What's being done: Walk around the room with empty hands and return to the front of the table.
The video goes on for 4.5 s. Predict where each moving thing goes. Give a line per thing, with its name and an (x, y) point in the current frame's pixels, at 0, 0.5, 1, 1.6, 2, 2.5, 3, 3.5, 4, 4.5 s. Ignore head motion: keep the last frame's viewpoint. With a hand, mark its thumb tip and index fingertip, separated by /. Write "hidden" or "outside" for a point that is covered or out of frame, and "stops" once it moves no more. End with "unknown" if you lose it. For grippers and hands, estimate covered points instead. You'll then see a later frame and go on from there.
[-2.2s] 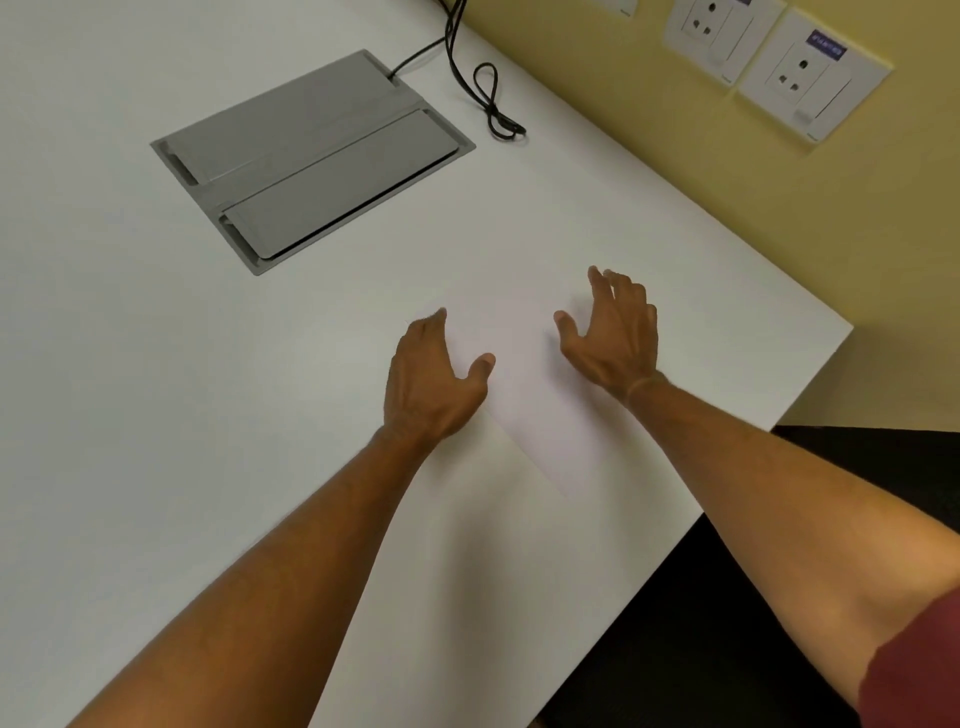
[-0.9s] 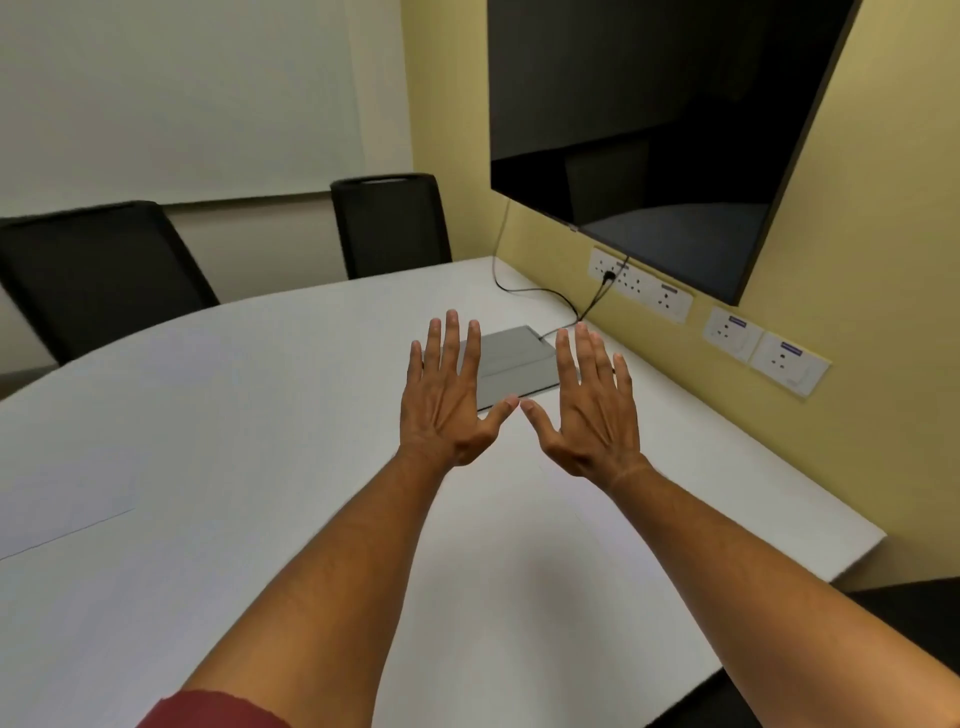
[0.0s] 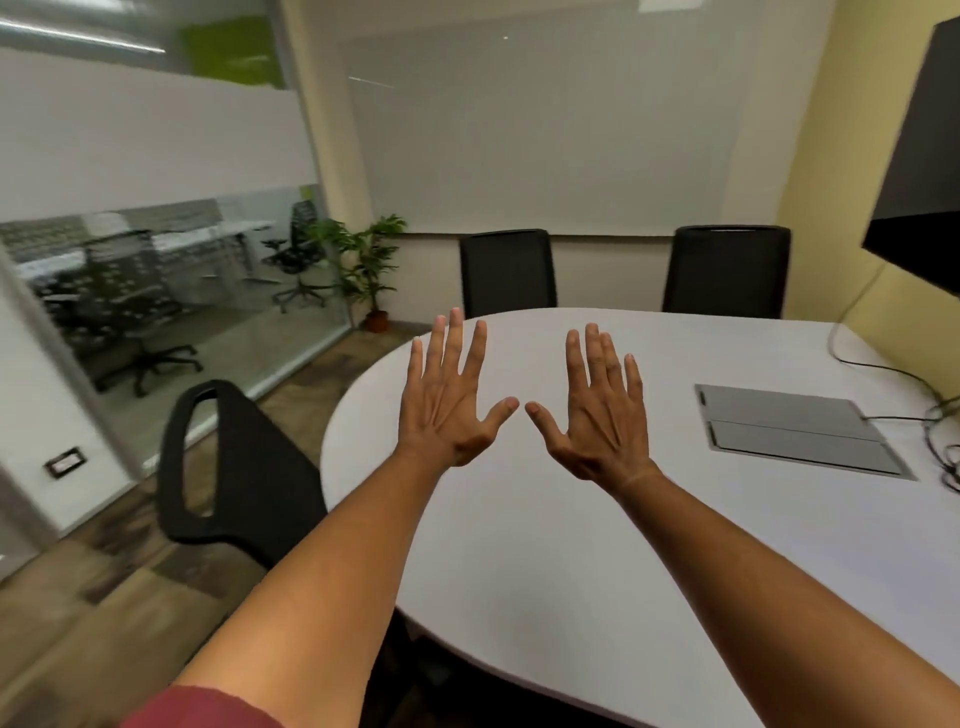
left hand: (514, 392)/(476, 318) (179, 462)/(111, 382) outside outside outside (35, 299)/(5, 259) (162, 271)/(148, 238) (254, 245)/(246, 213) (318, 243)/(323, 214) (383, 259)/(396, 232)
right hand: (530, 397)/(574, 333) (199, 450)/(248, 359) outside outside outside/(31, 297) (43, 299)/(76, 261) (167, 268)/(192, 240) (253, 245)/(272, 220) (316, 245)/(331, 224) (381, 261)/(395, 243)

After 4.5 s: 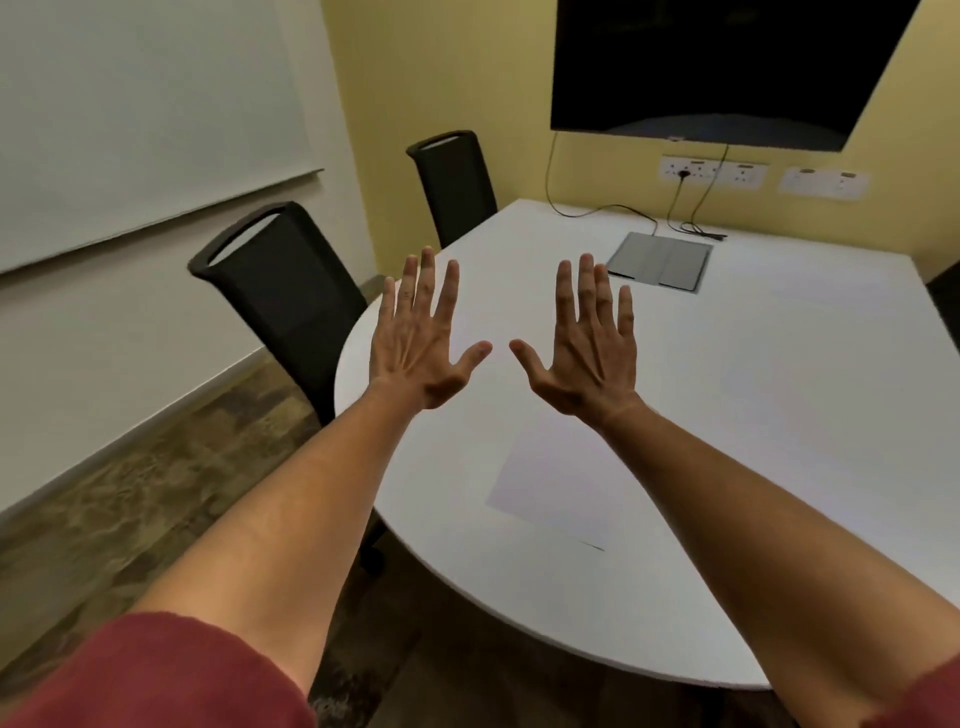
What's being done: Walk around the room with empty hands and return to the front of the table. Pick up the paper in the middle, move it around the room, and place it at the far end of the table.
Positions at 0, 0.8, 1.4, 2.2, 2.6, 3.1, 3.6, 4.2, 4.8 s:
white paper sheet: (564, 480) (564, 480) (564, 480) (564, 471) (562, 473) (559, 408) (474, 345) (234, 368) (14, 387)
left hand: (487, 337)/(446, 258) (547, 364)/(533, 313) (542, 438)/(529, 403) (532, 429)/(516, 418) (522, 429)/(522, 431) (509, 383)/(509, 386) (413, 326)/(411, 327) (144, 364)/(143, 364) outside
right hand: (515, 338)/(570, 264) (579, 366)/(630, 328) (595, 439)/(635, 418) (607, 461)/(633, 458) (615, 462)/(630, 464) (615, 410)/(613, 411) (531, 334)/(532, 337) (297, 338)/(299, 340) (82, 353)/(84, 358)

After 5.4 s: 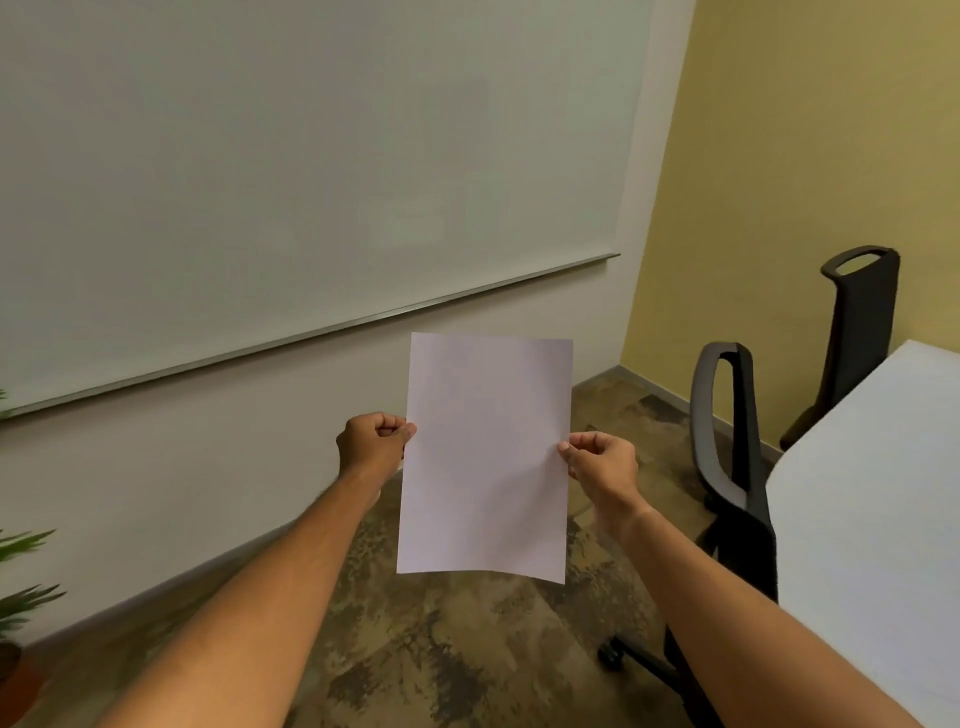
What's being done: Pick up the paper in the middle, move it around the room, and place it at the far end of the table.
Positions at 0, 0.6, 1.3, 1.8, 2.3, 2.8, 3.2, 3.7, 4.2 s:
white paper sheet: (486, 455) (521, 333) (631, 294) (722, 290) (825, 303) (951, 321) outside outside outside
left hand: (411, 427)/(406, 427) (486, 314)/(484, 314) (611, 278)/(610, 278) (714, 274)/(713, 273) (829, 283)/(825, 284) (953, 300)/(945, 299) outside outside outside
right hand: (562, 445)/(559, 449) (579, 344)/(577, 345) (677, 310)/(675, 312) (767, 316)/(766, 314) (864, 333)/(868, 334) outside outside outside outside

